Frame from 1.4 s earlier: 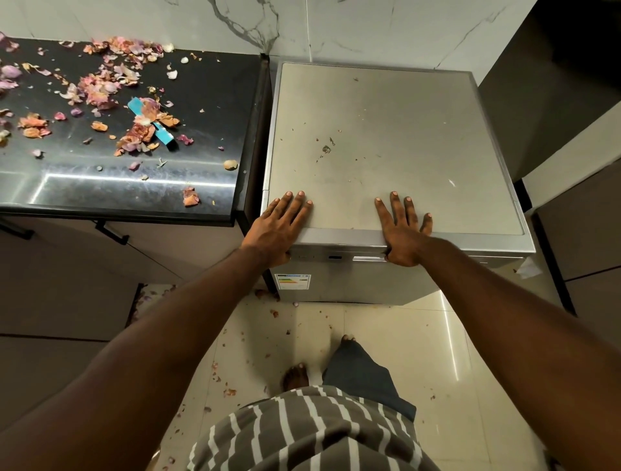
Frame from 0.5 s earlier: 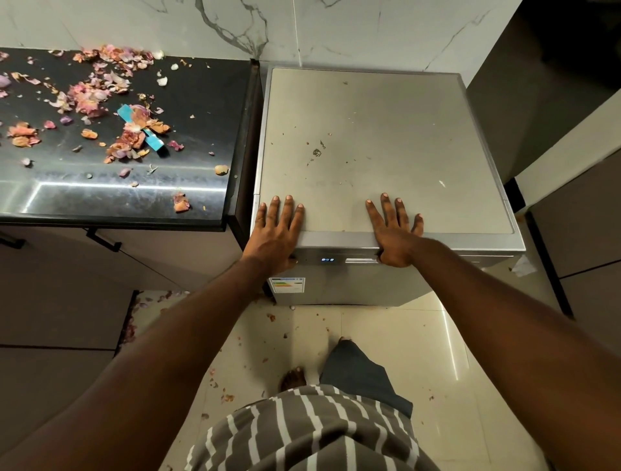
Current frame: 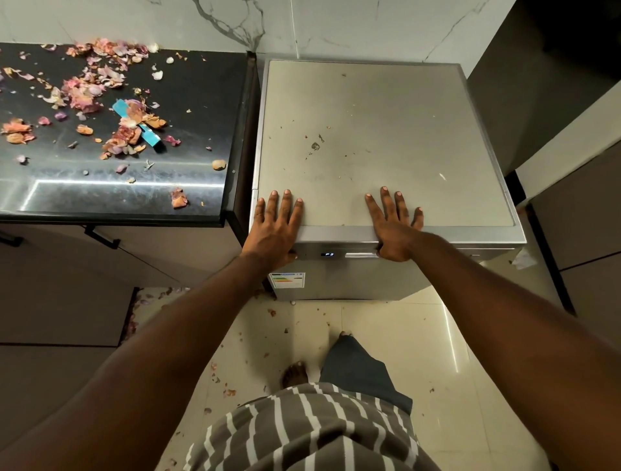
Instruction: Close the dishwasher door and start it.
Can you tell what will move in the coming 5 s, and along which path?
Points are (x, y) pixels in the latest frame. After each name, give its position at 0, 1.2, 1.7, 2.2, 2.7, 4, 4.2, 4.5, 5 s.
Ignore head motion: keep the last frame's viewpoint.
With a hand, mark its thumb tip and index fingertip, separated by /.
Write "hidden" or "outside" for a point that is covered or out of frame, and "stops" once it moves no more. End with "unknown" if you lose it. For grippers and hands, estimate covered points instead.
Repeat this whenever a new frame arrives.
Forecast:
left hand: (294, 260)/(294, 201) (363, 283)/(362, 201) (360, 283)/(361, 201) (415, 276)/(402, 198) (417, 277)/(400, 199) (380, 255)/(382, 186) (364, 250)/(363, 186) stops
right hand: (385, 253)/(373, 196) (388, 256)/(374, 199) (504, 254)/(489, 211) (482, 265)/(483, 218) (484, 262)/(487, 222) (420, 251)/(421, 190) stops

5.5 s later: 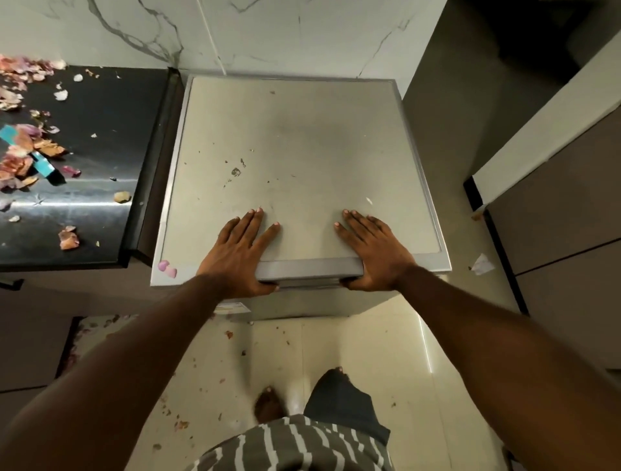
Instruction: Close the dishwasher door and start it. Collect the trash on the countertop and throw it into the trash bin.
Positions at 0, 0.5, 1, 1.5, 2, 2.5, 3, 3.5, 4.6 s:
left hand: (281, 288)/(275, 218) (282, 289)/(276, 220) (282, 289)/(276, 221) (282, 288)/(275, 220) (282, 289)/(274, 220) (283, 287)/(274, 219) (287, 285)/(274, 223) (248, 258)/(238, 248) outside
right hand: (341, 282)/(339, 221) (341, 283)/(340, 223) (343, 283)/(340, 223) (342, 282)/(340, 222) (342, 281)/(340, 222) (343, 283)/(341, 222) (344, 284)/(342, 225) (293, 266)/(304, 221) (30, 203)/(60, 175)

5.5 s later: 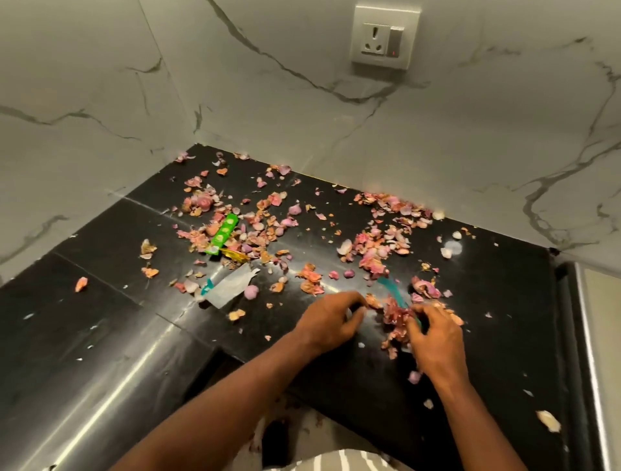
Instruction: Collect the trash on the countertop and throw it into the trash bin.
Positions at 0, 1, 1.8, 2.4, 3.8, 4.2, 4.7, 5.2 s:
blue wrapper strip: (399, 297) (417, 280) (419, 286) (426, 288) (394, 308) (276, 393) outside outside
green wrapper strip: (222, 235) (222, 230) (229, 226) (230, 226) (386, 341) (288, 395) outside outside
white paper wrapper: (231, 286) hidden (200, 216) (215, 236) (344, 388) outside outside outside
small teal wrapper scrap: (207, 286) hidden (220, 271) hidden hidden (246, 423) outside outside
left hand: (364, 311)/(364, 308) (243, 234)/(239, 231) (212, 226)/(200, 220) (218, 249)/(207, 245) (333, 320)/(348, 330) (272, 403)/(293, 402) outside outside
right hand: (409, 321)/(409, 310) (404, 284)/(388, 297) (404, 289)/(388, 301) (411, 292)/(393, 302) (397, 312)/(380, 327) (285, 426)/(267, 423) outside outside

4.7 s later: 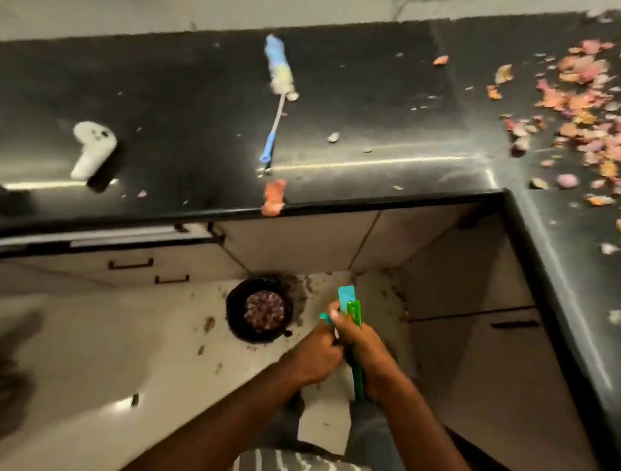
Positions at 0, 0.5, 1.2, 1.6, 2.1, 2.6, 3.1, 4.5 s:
blue wrapper strip: (346, 301) (290, 297) (263, 307) (263, 307) (263, 307) hidden hidden hidden
green wrapper strip: (355, 325) (294, 335) (271, 313) (271, 313) (271, 313) hidden hidden hidden
white paper wrapper: (326, 413) (267, 336) hidden hidden hidden hidden hidden hidden
small teal wrapper scrap: (324, 318) (277, 311) (257, 323) (257, 323) (257, 323) hidden hidden hidden
left hand: (350, 341)/(353, 324) (259, 317)/(250, 312) (247, 337)/(244, 334) (261, 318)/(258, 311) (391, 289)/(389, 276) (527, 288)/(523, 272) (544, 219)/(531, 186) outside
right hand: (327, 316)/(320, 322) (272, 310)/(271, 313) (267, 303)/(265, 309) (275, 301)/(265, 305) (437, 286)/(420, 276) outside outside outside

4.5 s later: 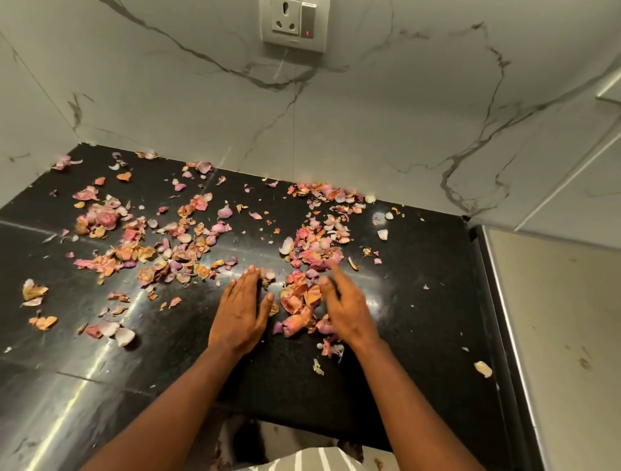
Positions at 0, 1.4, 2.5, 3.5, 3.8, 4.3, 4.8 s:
bunch of orange and pink peels: (304, 304) (307, 315) (307, 315) (289, 304) (279, 307) (292, 292) (315, 275)
left hand: (270, 294)/(259, 270) (385, 446)/(411, 420) (382, 361)/(380, 319) (254, 293)/(248, 272) (234, 295)/(242, 282) (186, 288)/(216, 284) (191, 286)/(221, 285)
right hand: (323, 278)/(329, 256) (390, 288)/(379, 281) (449, 337)/(491, 340) (367, 303)/(398, 293) (300, 299)/(311, 270) (260, 330)/(260, 298) (283, 298)/(276, 288)

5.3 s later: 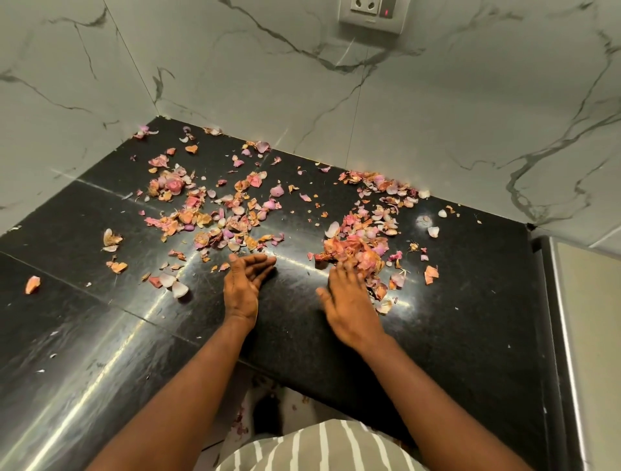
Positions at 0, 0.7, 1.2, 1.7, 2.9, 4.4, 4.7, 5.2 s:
left hand: (234, 254)/(265, 258) (238, 254)/(268, 260) (240, 256)/(269, 262) (241, 256)/(270, 263) (243, 256)/(270, 265) (294, 279)/(291, 257) (347, 268)/(351, 249) (300, 297)/(265, 274)
right hand: (319, 289)/(331, 263) (367, 278)/(361, 264) (365, 287)/(360, 277) (354, 334)/(354, 327) (377, 302)/(362, 279) (320, 289)/(328, 258) (343, 277)/(341, 258) (345, 291)/(335, 273)

